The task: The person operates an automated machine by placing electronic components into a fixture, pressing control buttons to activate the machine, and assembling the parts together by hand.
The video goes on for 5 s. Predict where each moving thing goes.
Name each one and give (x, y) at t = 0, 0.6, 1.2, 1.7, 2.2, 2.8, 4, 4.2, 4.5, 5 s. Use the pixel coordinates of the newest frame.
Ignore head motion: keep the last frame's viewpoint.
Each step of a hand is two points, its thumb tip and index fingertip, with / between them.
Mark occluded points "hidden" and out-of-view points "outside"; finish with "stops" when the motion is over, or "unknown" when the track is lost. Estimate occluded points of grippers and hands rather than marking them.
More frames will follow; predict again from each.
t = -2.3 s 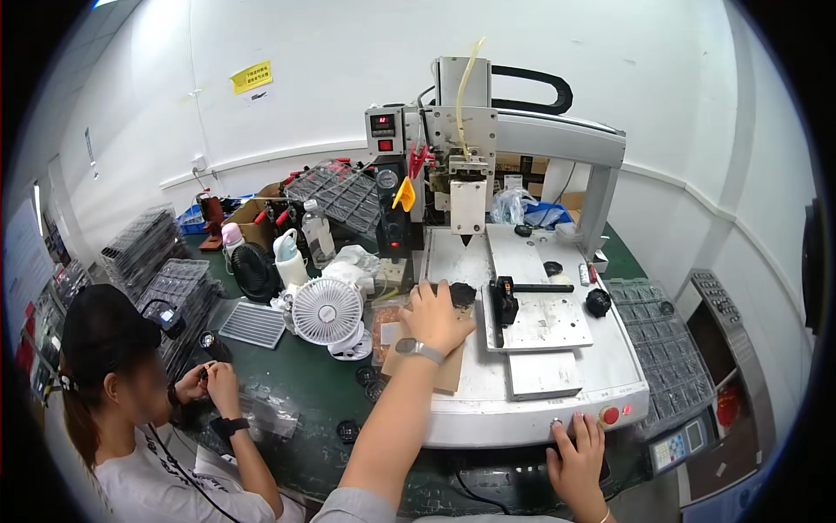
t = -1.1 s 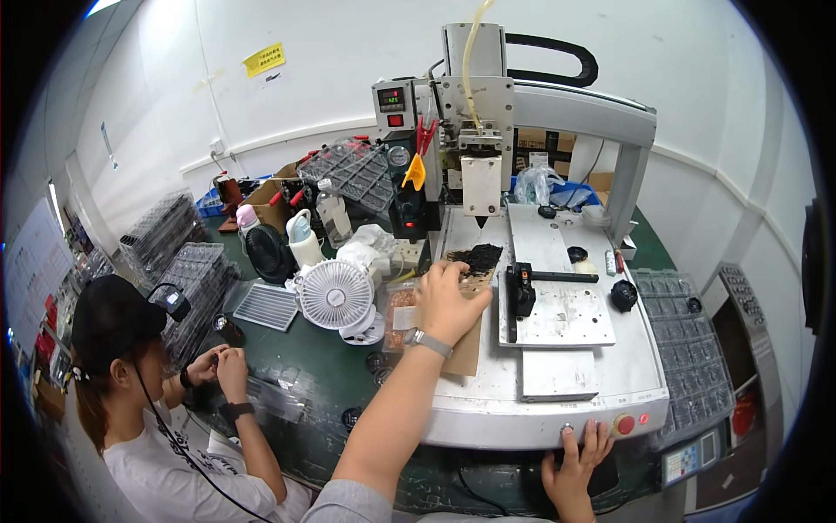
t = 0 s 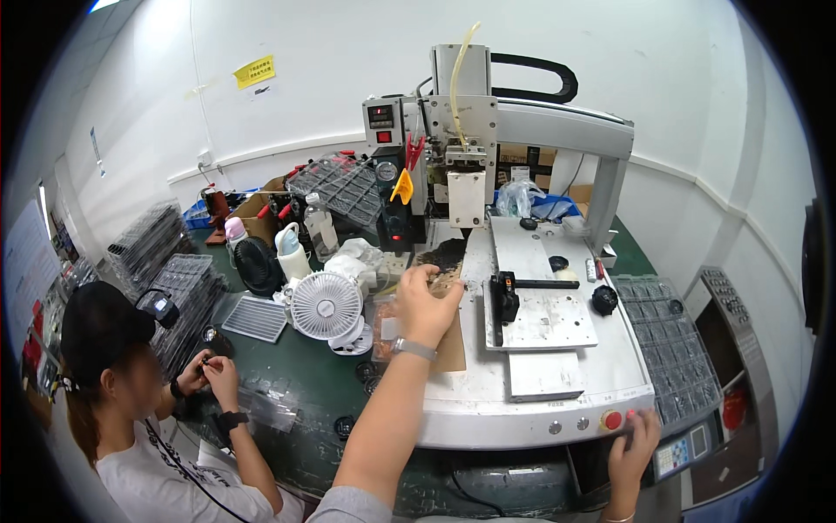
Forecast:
brown cardboard sheet with black residue: (448, 329) (453, 353) (434, 340) stops
round black plastic component: (509, 303) (509, 303) (509, 303) (509, 303) (509, 303) (501, 284) (488, 267) (483, 270) (377, 352) (348, 424)
round black plastic component: (605, 298) (597, 304) (592, 297) (601, 276) (600, 266) (539, 298) (507, 314) (512, 296) stops
left hand: (457, 284)/(434, 271) (466, 333)/(434, 296) (470, 332)/(433, 292) (469, 334)/(434, 296) (472, 303)/(461, 281) (502, 288)/(486, 289) (496, 283)/(485, 291) (490, 280)/(480, 288) (387, 358)/(377, 366) (341, 434)/(337, 430)
right hand: (627, 440)/(634, 417) (585, 282)/(591, 274) (592, 301)/(598, 293) (594, 284)/(607, 264) (590, 268)/(600, 255) (537, 293)/(527, 276) (490, 293)/(496, 286) (475, 288)/(479, 265) (607, 352)/(605, 340) (633, 400)/(637, 380)

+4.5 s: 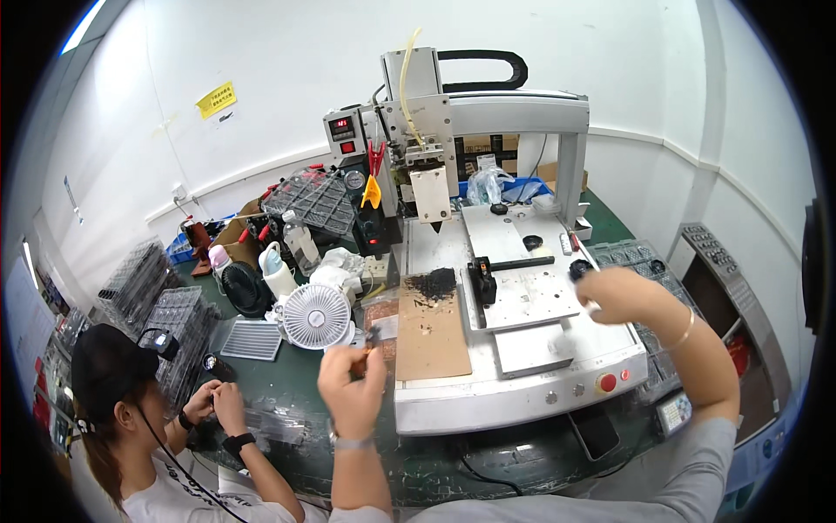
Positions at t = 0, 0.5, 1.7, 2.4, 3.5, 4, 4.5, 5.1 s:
round black plastic component: (364, 348) (353, 424) (350, 436) stops
round black plastic component: (487, 286) (487, 286) (487, 286) (487, 286) (467, 255) (454, 261) (439, 266) (339, 425)
round black plastic component: (580, 271) (580, 271) (574, 273) (569, 243) (505, 275) (486, 293) (479, 269) (479, 269)
left hand: (374, 352)/(367, 361) (349, 435)/(344, 432) (522, 332)/(518, 311) (519, 329)/(515, 311) (482, 259)/(475, 264) (469, 266)/(461, 270) (448, 273)/(444, 280) (344, 434)/(339, 432)
right hand: (589, 315)/(586, 304) (626, 358)/(626, 338) (568, 281)/(578, 270) (565, 237)/(573, 233) (502, 265)/(498, 265) (476, 279)/(483, 271) (517, 292)/(519, 264) (608, 359)/(620, 344)

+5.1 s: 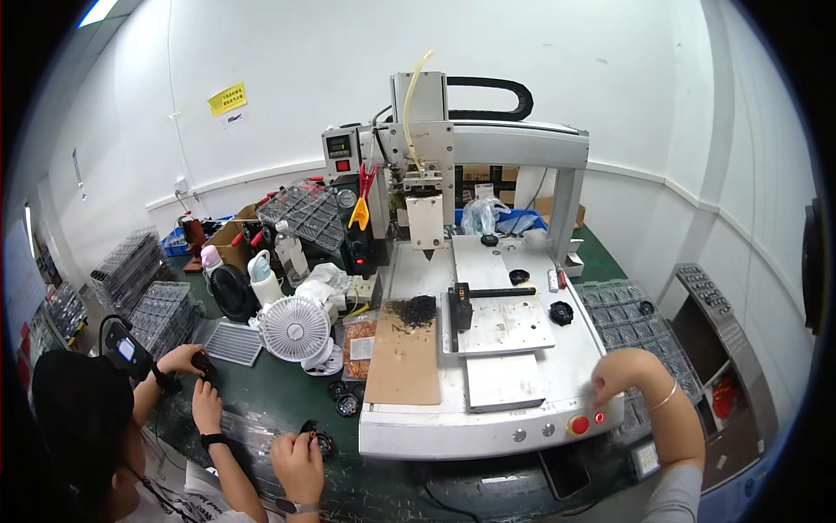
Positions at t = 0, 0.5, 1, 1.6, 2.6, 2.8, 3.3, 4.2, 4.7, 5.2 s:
round black plastic component: (310, 434) (317, 447) (322, 446) (322, 446) (322, 446) (322, 446) (322, 446) (322, 446) hidden hidden
round black plastic component: (462, 311) (462, 311) (462, 311) (462, 311) (461, 300) (462, 305) (444, 284) (340, 399) (322, 439) (322, 443)
round black plastic component: (560, 312) (551, 314) (551, 308) (551, 288) (498, 316) (487, 322) (472, 320) (463, 318) stops
left hand: (314, 443)/(309, 440) (336, 450)/(328, 443) (516, 350)/(513, 334) (510, 369)/(508, 356) (466, 304)/(452, 301) (475, 308)/(461, 310) (456, 292)/(448, 294) (348, 396)/(341, 397) (331, 449)/(323, 442) (379, 454)/(374, 439)
right hand: (586, 398)/(601, 384) (548, 306)/(561, 301) (554, 316)/(560, 308) (543, 298)/(560, 276) (497, 308)/(487, 296) (488, 316)/(478, 312) (473, 294)/(476, 292) (518, 389)/(515, 357) (587, 462)/(599, 423) outside

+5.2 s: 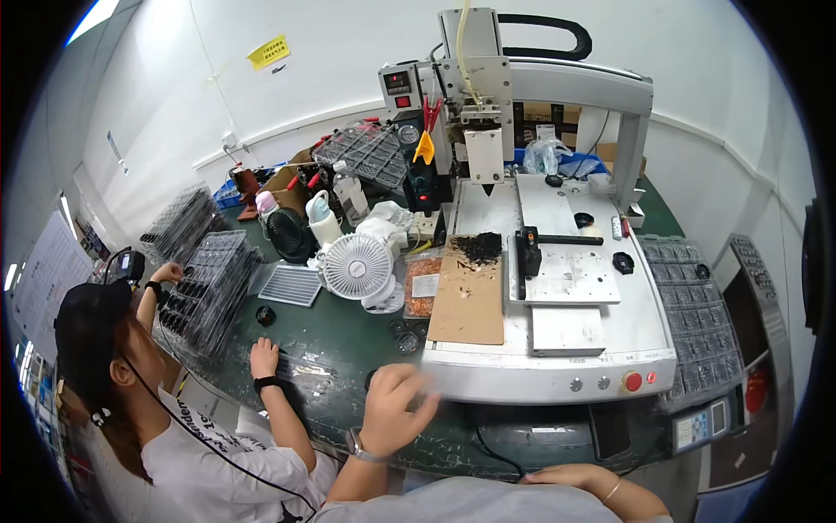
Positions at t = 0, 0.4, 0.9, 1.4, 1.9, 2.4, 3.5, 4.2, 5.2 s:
round black plastic component: (532, 258) (532, 258) (532, 258) (532, 258) (532, 258) (532, 258) (532, 258) (529, 239) (523, 214)
round black plastic component: (623, 263) (623, 263) (623, 263) (623, 263) (623, 263) (621, 256) (618, 256) (582, 234) (552, 213)
left hand: (435, 394)/(432, 378) (470, 422)/(470, 403) (491, 434)/(497, 413) (615, 398)/(624, 381) (586, 375)/(607, 339) (590, 375)/(606, 334) unknown
right hand: (527, 479)/(515, 490) (507, 491)/(498, 501) (564, 454)/(566, 462) (660, 401)/(665, 375) (625, 230)/(627, 226) (620, 264)/(626, 243) (625, 267)/(626, 256) (583, 254)/(581, 220) (563, 224)/(563, 204)

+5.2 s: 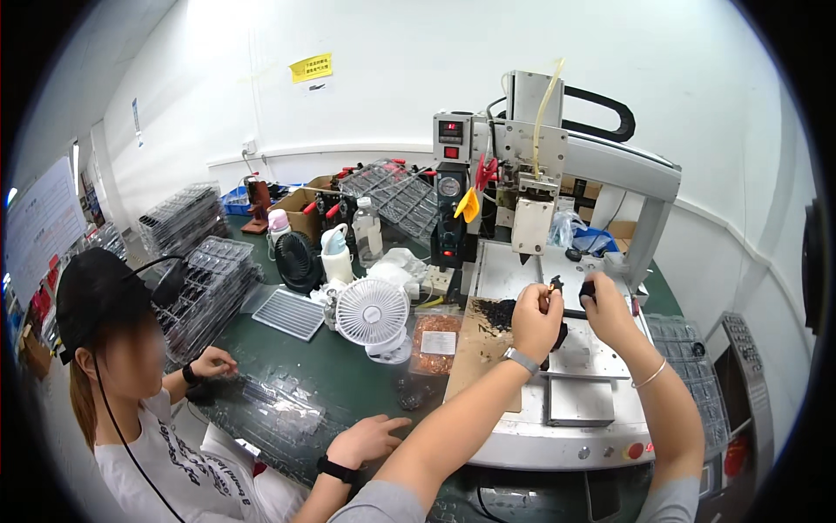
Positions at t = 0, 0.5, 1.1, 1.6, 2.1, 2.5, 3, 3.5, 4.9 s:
brown cardboard sheet with black residue: (478, 350) (478, 350) (478, 350) (478, 350) (478, 350) (478, 350) (478, 350) (499, 373) (510, 352)
round black plastic component: (553, 289) (555, 286) (549, 277) (572, 289) (422, 405) (356, 442) stops
round black plastic component: (588, 293) (563, 329) stops
left hand: (557, 292)/(550, 297) (566, 293)/(555, 293) (556, 283)/(547, 284) (553, 307)/(545, 297) (343, 433)/(337, 433) (496, 403)/(485, 393) (589, 340)/(584, 334) (515, 343)/(493, 300) (530, 314)/(502, 279)
right hand: (583, 302)/(586, 283) (554, 313)/(559, 307) (534, 314)/(542, 290) (560, 489)/(589, 444) (562, 469)/(589, 445) (561, 468)/(585, 447) (561, 475)/(585, 455) (560, 474)/(585, 456) unknown

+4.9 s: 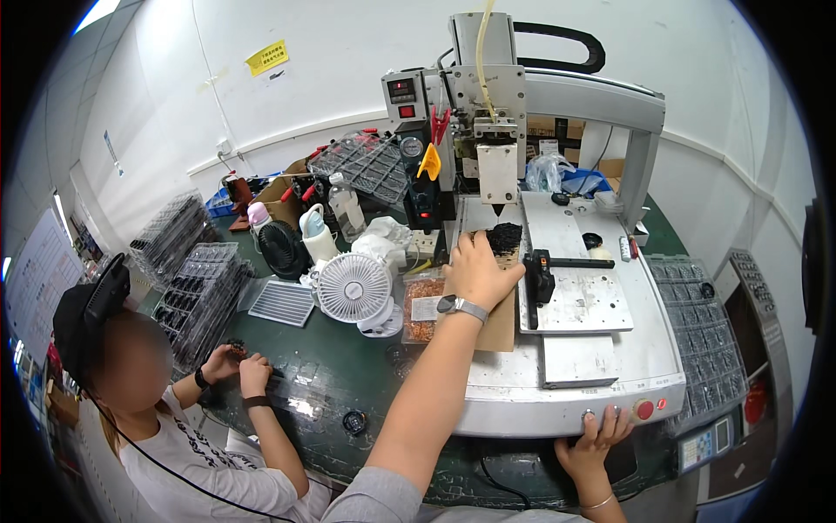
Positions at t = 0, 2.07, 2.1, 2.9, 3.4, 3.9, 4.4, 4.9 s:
brown cardboard sheet with black residue: (496, 311) (475, 305) stops
round black plastic component: (707, 290) (704, 298) (703, 298) (617, 210) (589, 255) (588, 260) (568, 283) (557, 294)
left hand: (515, 268)/(480, 235) (611, 410)/(636, 393) (612, 406)/(637, 387) (611, 373)/(642, 352) (603, 378)/(617, 349) (606, 392)/(612, 381) (613, 385)/(625, 370) (546, 270)/(531, 271)

